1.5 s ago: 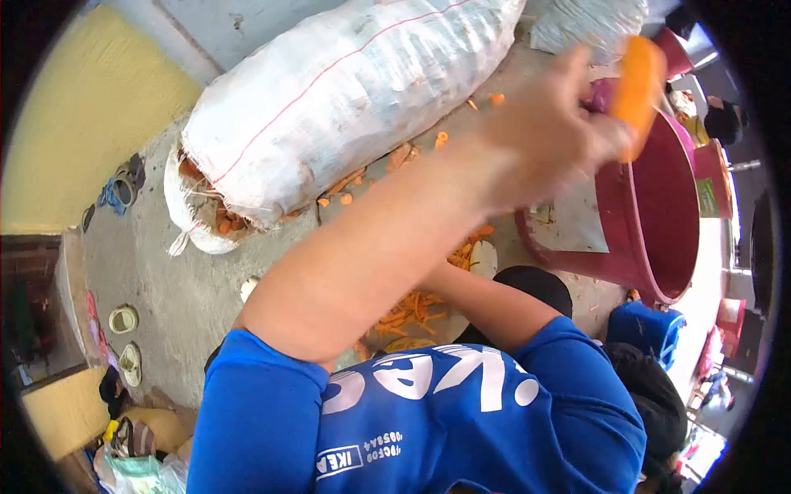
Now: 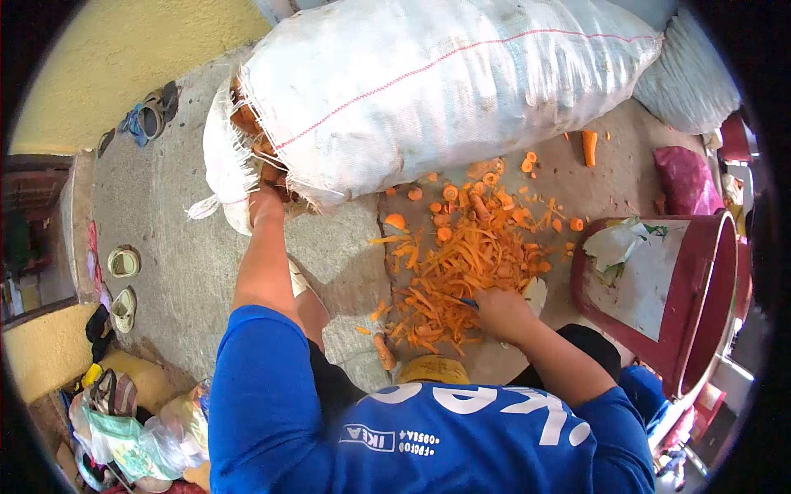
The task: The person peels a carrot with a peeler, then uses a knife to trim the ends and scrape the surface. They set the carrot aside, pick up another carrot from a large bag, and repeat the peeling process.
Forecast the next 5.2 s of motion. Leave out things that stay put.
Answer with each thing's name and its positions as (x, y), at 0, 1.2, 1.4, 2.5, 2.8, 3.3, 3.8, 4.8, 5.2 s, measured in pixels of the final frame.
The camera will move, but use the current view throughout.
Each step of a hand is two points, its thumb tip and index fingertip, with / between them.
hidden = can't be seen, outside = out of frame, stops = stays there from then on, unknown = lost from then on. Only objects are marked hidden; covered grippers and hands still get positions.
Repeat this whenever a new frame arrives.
long carrot: hidden (452, 311) (467, 330) (458, 339) (453, 342) (449, 347) (460, 325) (450, 342) (454, 339)
pink Y-shaped peeler: hidden (521, 382) (533, 352) (497, 321) (513, 300) (509, 309) (487, 352) (513, 307) (505, 313)
blue-handled knife: (467, 301) (512, 304) (537, 275) (549, 249) (574, 243) (566, 246) (534, 272) (572, 247) (562, 246)
left hand: (267, 190)/(263, 192) (379, 298)/(402, 285) (423, 300)/(445, 304) (458, 306)/(475, 314) (458, 306)/(474, 316) (460, 308)/(477, 316) (460, 298)/(483, 302) (461, 305)/(477, 314) (457, 302)/(476, 315)
right hand: (487, 314)/(487, 308) (516, 341)/(491, 319) (522, 316)/(511, 299) (518, 265)/(525, 264) (545, 249)/(552, 256) (539, 256)/(546, 260) (503, 291)/(511, 294) (546, 251)/(550, 258) (534, 254)/(538, 260)

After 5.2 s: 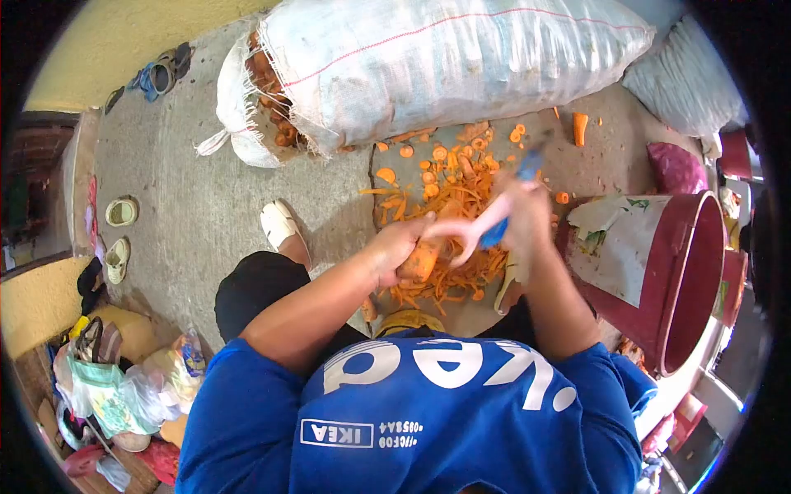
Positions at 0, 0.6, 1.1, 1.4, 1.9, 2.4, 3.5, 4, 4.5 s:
pink Y-shaped peeler: (476, 228) (508, 184) (499, 193) (471, 232) (515, 183) (510, 184) (501, 204) (466, 233) (500, 195)
blue-handled knife: (528, 168) (564, 158) (552, 159) (512, 168) (568, 160) (565, 158) (545, 161) (508, 169) (546, 159)
right hand: (502, 174)/(506, 180) (539, 154)/(543, 162) (524, 160)/(528, 164) (488, 180)/(495, 180) (539, 157)/(544, 162) (540, 153)/(545, 161) (533, 159)/(536, 162) (481, 181)/(491, 185) (526, 159)/(529, 166)

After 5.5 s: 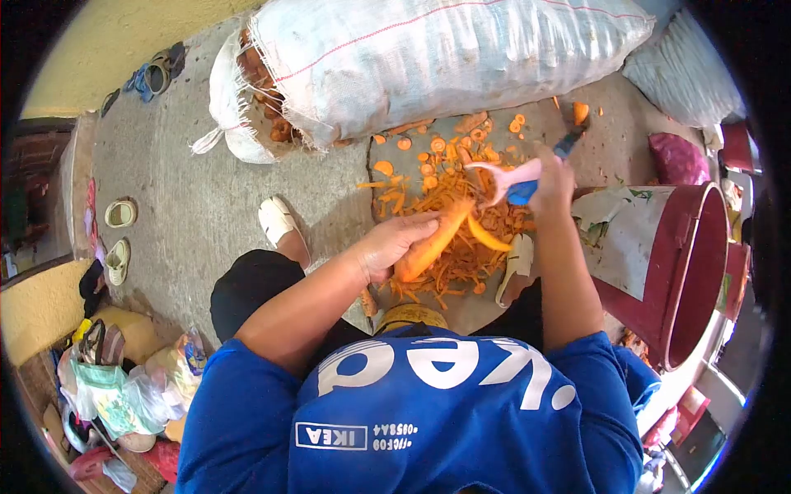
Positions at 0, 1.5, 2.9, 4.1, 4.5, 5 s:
pink Y-shaped peeler: (509, 178) (458, 239) (512, 177) (507, 176) (457, 238) (481, 209)
blue-handled knife: (562, 148) (498, 166) (568, 150) (561, 151) (496, 168) (524, 158)
left hand: (434, 220)/(447, 220) (431, 216)/(447, 222) (424, 221)/(438, 237) (427, 219)/(442, 233) (424, 209)/(445, 221) (429, 210)/(446, 216)
right hand: (537, 143)/(541, 151) (472, 181)/(482, 186) (534, 151)/(539, 157) (527, 150)/(534, 157) (465, 186)/(475, 188) (497, 162)/(505, 164)

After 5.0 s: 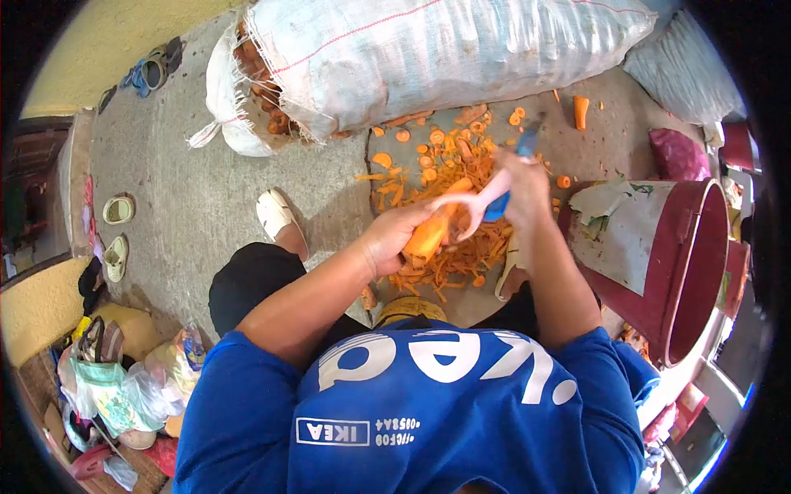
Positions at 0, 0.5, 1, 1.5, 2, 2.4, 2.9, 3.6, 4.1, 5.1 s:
long carrot: (434, 227) (433, 220) (433, 223) (414, 178) (419, 186) (407, 186) (422, 199) (407, 191) (412, 198) (431, 210)
pink Y-shaped peeler: (481, 200) (514, 166) (478, 197) (474, 207) (462, 239) (453, 262) (466, 241) hidden hidden hidden
blue-handled knife: (524, 149) (570, 142) (533, 145) (465, 186) (452, 193) (436, 208) (466, 172) (437, 202) (439, 199) (448, 195)
left hand: (428, 201)/(446, 208) (421, 202)/(439, 212) (419, 192)/(439, 209) (420, 203)/(403, 176) (417, 206)/(404, 176) (417, 184)/(415, 165) (425, 227)/(422, 207) (410, 215)/(401, 198) (417, 227)/(410, 222) (437, 237)/(439, 213)
right hand: (497, 153)/(505, 155) (535, 138)/(542, 144) (503, 150)/(511, 154) (461, 200)/(478, 193) (467, 205)/(473, 203) (431, 235)/(429, 226) (448, 200)/(444, 180) (458, 216)/(464, 210) stops

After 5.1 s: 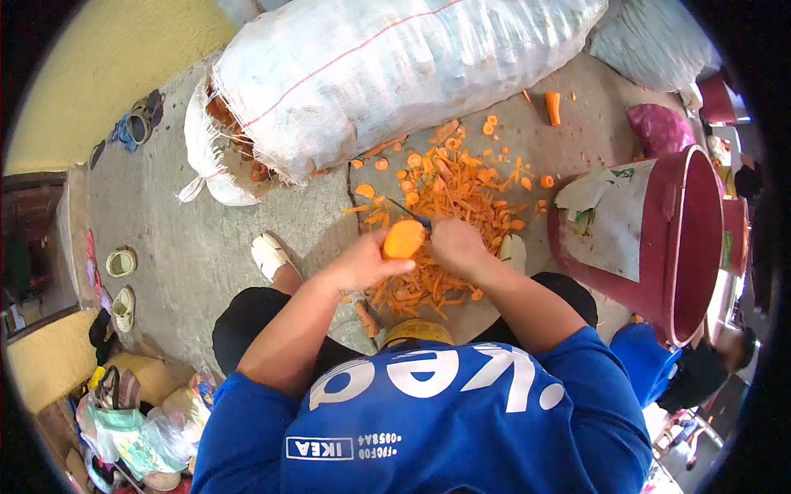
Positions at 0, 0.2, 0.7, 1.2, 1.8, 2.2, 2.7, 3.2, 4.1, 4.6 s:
long carrot: (403, 240) (379, 219) (378, 219) (399, 231) (384, 223) (690, 195) hidden hidden hidden hidden
thick carrot: hidden hidden hidden hidden hidden hidden hidden hidden (229, 161) (322, 230)
blue-handled knife: (421, 221) (421, 212) (412, 227) (425, 223) (420, 251) (420, 249) (420, 245) (420, 242) (423, 233) (465, 193)
left hand: (411, 265)/(412, 241) (391, 238)/(384, 216) (386, 236)/(371, 215) (396, 249)/(385, 222) (400, 242)/(394, 224) (657, 234)/(666, 184) (472, 294)/(478, 273) (245, 172)/(244, 173) (217, 168)/(216, 161) (303, 204)/(330, 202)
right hand: (438, 239)/(442, 231) (424, 227)/(436, 219) (432, 238)/(436, 232) (441, 243)/(443, 232) (440, 263)/(439, 259) (439, 260)/(439, 258) (437, 265)/(438, 264) (443, 252)/(442, 247) (445, 245)/(445, 238) (447, 230)/(462, 213)

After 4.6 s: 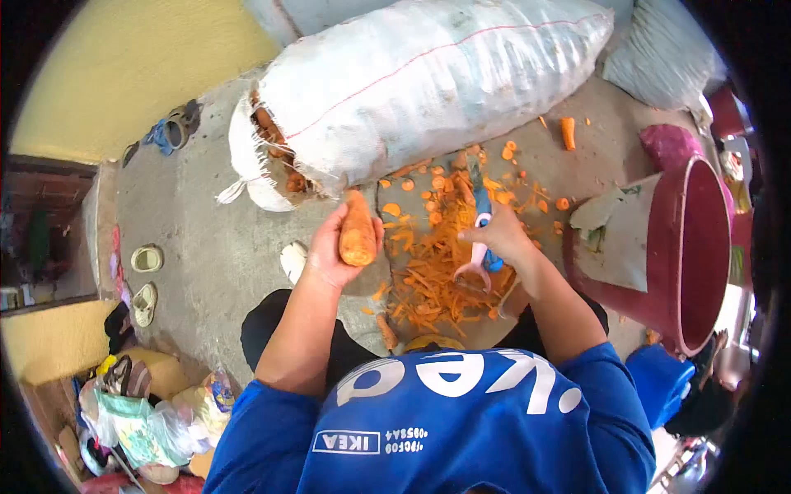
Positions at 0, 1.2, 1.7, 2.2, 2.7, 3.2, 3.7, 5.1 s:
thick carrot: (357, 230) (422, 256) (428, 264) (424, 261) (428, 265) (417, 266) (425, 259) (422, 270)
pink Y-shaped peeler: (478, 253) (448, 244) (487, 196) (476, 214) (490, 197) (461, 235) (449, 254) (465, 233)
blue-handled knife: (482, 204) (475, 183) (530, 163) (510, 170) (534, 161) (494, 175) (478, 190) (497, 176)
left hand: (342, 205)/(365, 206) (418, 224)/(437, 236) (424, 239)/(439, 253) (420, 236)/(438, 245) (421, 239)/(438, 253) (415, 231)/(435, 241) (417, 228)/(438, 241) (419, 235)/(437, 250)
right hand: (465, 236)/(479, 222) (458, 194)/(467, 192) (507, 166)/(512, 169) (489, 179)/(494, 183) (510, 167)/(518, 171) (470, 190)/(478, 190) (454, 207)/(463, 204) (475, 189)/(482, 189)

